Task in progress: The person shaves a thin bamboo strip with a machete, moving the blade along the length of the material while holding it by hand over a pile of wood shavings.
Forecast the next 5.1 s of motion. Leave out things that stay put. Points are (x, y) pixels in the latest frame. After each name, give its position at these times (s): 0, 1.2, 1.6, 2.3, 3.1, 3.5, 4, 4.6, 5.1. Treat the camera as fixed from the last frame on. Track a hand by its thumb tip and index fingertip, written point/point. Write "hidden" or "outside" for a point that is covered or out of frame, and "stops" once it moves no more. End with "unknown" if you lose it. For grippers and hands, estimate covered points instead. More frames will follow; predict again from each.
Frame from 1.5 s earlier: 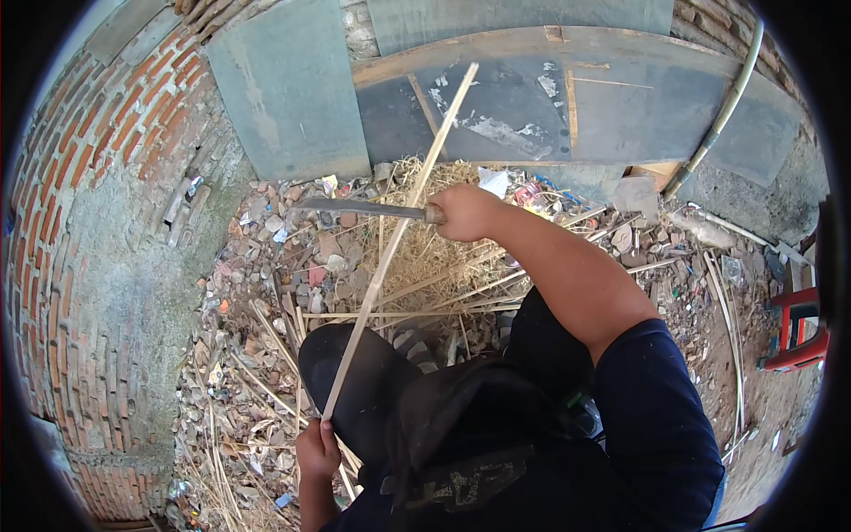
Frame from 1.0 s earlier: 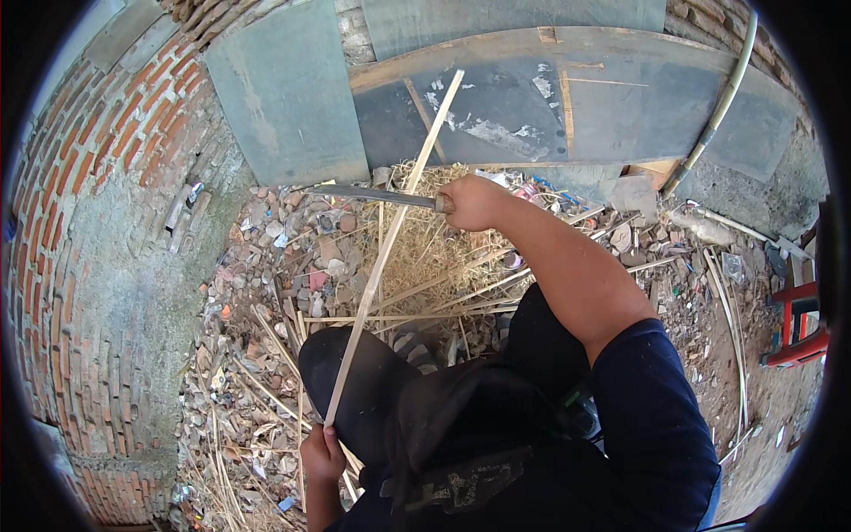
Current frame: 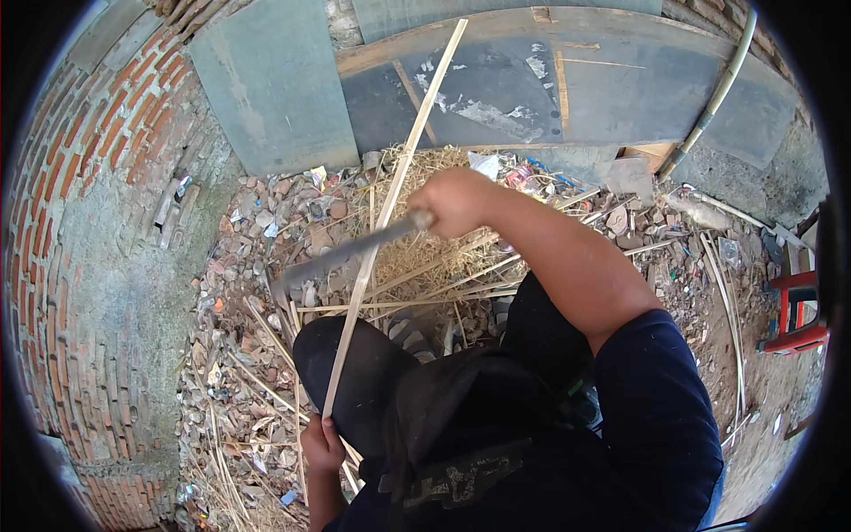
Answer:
thin bamboo strip: (384, 217) (353, 197) (351, 211) (347, 222) (350, 216) (351, 217) (351, 215) (363, 216) (360, 213)
machete with wooden handle: (362, 246) (358, 187) (383, 158) (362, 234) (370, 220) (369, 221) (367, 221) (360, 233) (357, 233)
right hand: (437, 222)/(431, 218) (439, 206)/(433, 195) (447, 191)/(444, 182) (444, 226)/(435, 219) (447, 218)/(443, 208) (448, 217)/(445, 207) (442, 222)/(436, 209) (435, 229)/(434, 215) (431, 234)/(428, 222)

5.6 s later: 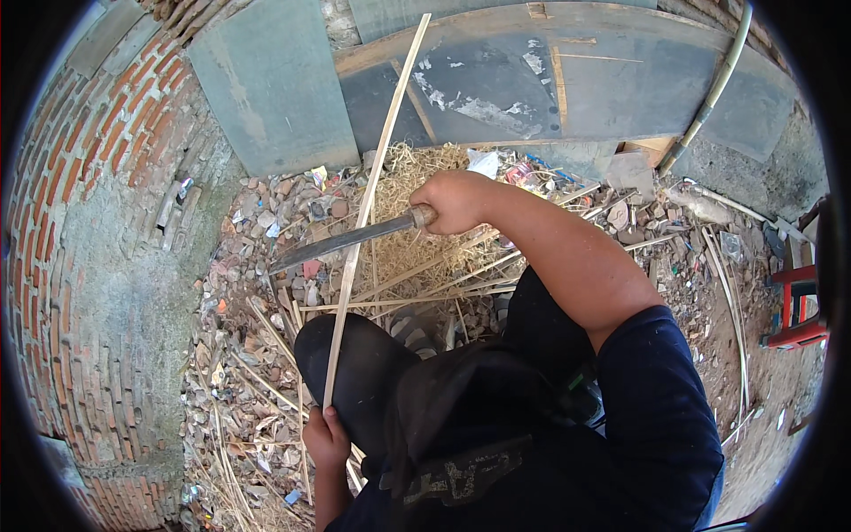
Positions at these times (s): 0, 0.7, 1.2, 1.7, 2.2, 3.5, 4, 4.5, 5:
thin bamboo strip: (364, 211) (362, 211) (363, 209) (374, 228) (378, 241) (380, 235) (384, 232) (382, 213) (382, 212)
machete with wooden handle: (360, 234) (360, 224) (361, 222) (383, 187) (395, 189) (388, 183) (398, 165) (360, 226) (375, 186)
right hand: (433, 230)/(427, 218) (432, 225)/(427, 212) (433, 226)/(431, 213) (449, 202)/(446, 194) (454, 204)/(458, 195) (446, 199)/(451, 196) (454, 189)/(454, 179) (444, 221)/(436, 214) (453, 200)/(449, 190)

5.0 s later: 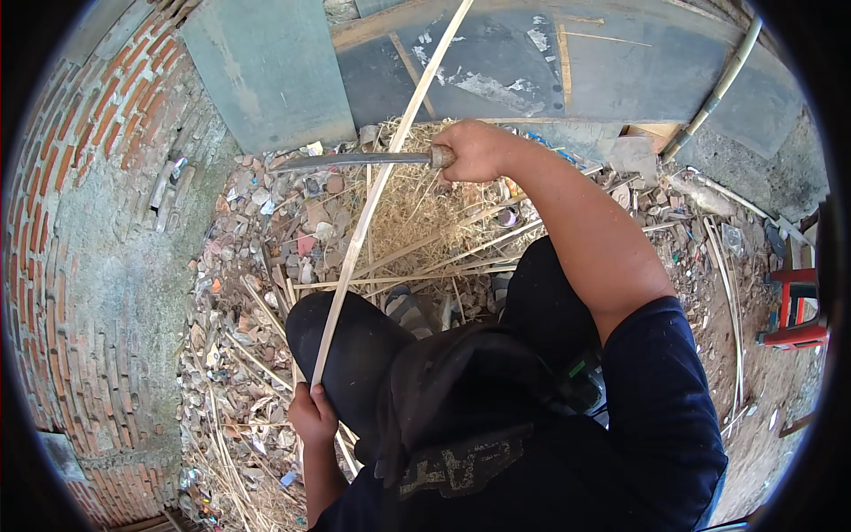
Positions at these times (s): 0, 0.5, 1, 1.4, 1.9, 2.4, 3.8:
thin bamboo strip: (378, 186) (372, 189) (365, 184) (369, 187) (368, 190) (367, 192) (363, 199)
machete with wooden handle: (370, 158) (366, 169) (353, 170) (356, 182) stops
right hand: (451, 174)/(448, 164) (445, 181)/(443, 169) (439, 181)/(434, 170) (441, 187)/(437, 177) (435, 189)/(437, 178) (434, 190)/(438, 177) (434, 193)/(431, 181)

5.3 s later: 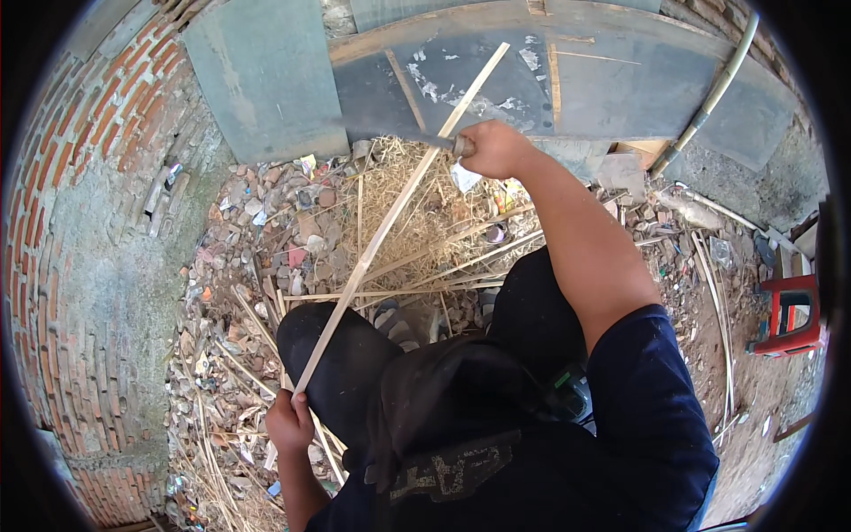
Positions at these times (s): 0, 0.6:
thin bamboo strip: (391, 217) (255, 268)
machete with wooden handle: (412, 136) (516, 120)
left hand: (300, 392)/(294, 405) (279, 448)/(283, 460)
right hand: (472, 159)/(467, 147) (513, 140)/(525, 135)

